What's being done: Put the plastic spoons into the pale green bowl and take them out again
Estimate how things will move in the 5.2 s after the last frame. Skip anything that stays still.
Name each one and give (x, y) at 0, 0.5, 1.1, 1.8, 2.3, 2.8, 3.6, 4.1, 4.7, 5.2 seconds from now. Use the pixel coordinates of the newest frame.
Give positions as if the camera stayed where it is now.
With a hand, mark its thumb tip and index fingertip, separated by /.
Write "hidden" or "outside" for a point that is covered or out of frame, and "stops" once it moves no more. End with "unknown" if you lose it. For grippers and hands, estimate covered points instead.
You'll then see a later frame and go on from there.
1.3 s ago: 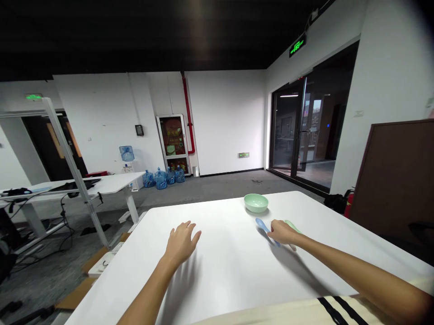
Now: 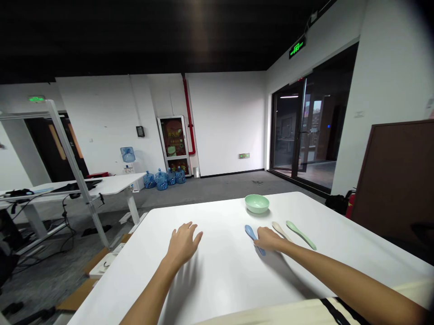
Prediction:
right hand: (256, 244)/(262, 244) (257, 222)/(260, 220) (278, 219)/(281, 208) (276, 222)/(277, 212) (276, 223)/(277, 212) (278, 220)/(280, 218) (280, 235)/(286, 235) (292, 225)/(297, 229) (296, 230)/(299, 231) (303, 234)/(301, 233)

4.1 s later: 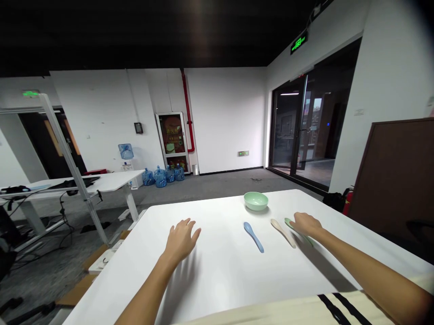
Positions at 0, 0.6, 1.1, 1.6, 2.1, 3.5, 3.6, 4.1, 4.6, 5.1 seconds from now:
right hand: (291, 222)/(296, 226) (294, 227)/(297, 228) (301, 231)/(299, 230) (309, 232)/(306, 230) (307, 232)/(305, 230) (273, 224)/(273, 213) (273, 225)/(273, 215) (274, 217)/(277, 205) (275, 219)/(277, 208) (276, 221)/(285, 225)

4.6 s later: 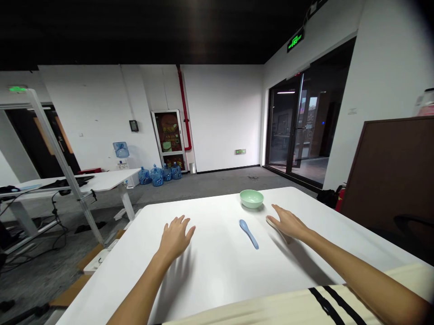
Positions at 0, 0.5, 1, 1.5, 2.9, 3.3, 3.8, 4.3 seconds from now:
beige plastic spoon: (278, 230) (278, 230) (274, 228) (260, 195) (255, 202) stops
right hand: (269, 216)/(272, 205) (270, 218)/(279, 222) (279, 231)/(281, 231) (263, 199)/(266, 202) (254, 192)/(257, 195) (262, 207)/(263, 200) (262, 216)/(261, 209) (262, 215)/(262, 211)

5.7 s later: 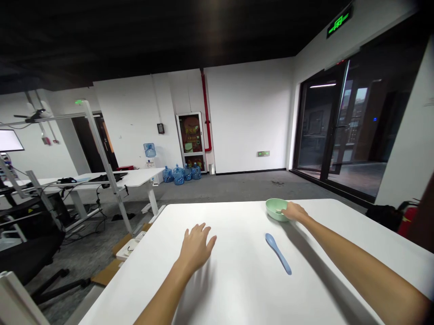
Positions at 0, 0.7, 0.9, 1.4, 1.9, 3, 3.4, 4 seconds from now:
beige plastic spoon: hidden (325, 222) (335, 231) (347, 251) (354, 261) (386, 282) stops
pale green plastic spoon: (370, 265) (370, 265) (370, 265) (370, 265) (370, 265) (367, 261) (360, 256) (345, 247)

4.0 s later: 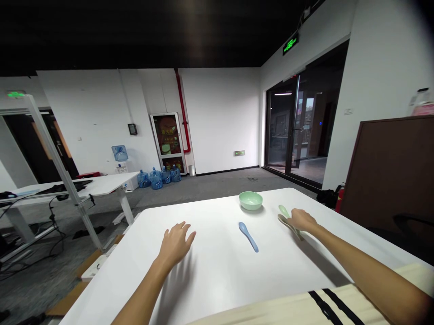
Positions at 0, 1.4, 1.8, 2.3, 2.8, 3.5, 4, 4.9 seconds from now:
pale green plastic spoon: (290, 220) (269, 231) stops
right hand: (290, 220)/(293, 221) (271, 231)/(273, 232) (271, 231)/(273, 233) (264, 216)/(269, 218) (264, 218)/(266, 206) (266, 218)/(268, 207) (266, 219)/(268, 207) (274, 210)/(277, 208)

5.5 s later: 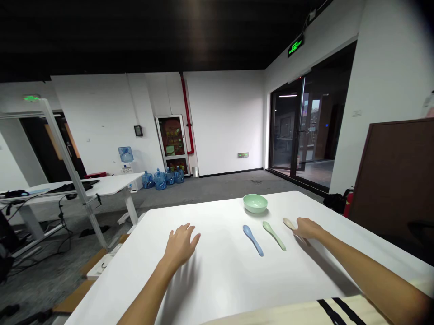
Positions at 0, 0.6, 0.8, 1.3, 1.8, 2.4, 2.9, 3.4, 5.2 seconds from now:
beige plastic spoon: (295, 229) (274, 205) (265, 199) (257, 203) (258, 205) (261, 207) (261, 207) (261, 207) hidden
right hand: (297, 234)/(298, 231) (277, 209)/(280, 211) (268, 203)/(271, 204) (257, 204)/(261, 202) (258, 205)/(261, 202) (267, 201)/(270, 197) (270, 218)/(273, 210) (271, 219)/(273, 211) unknown

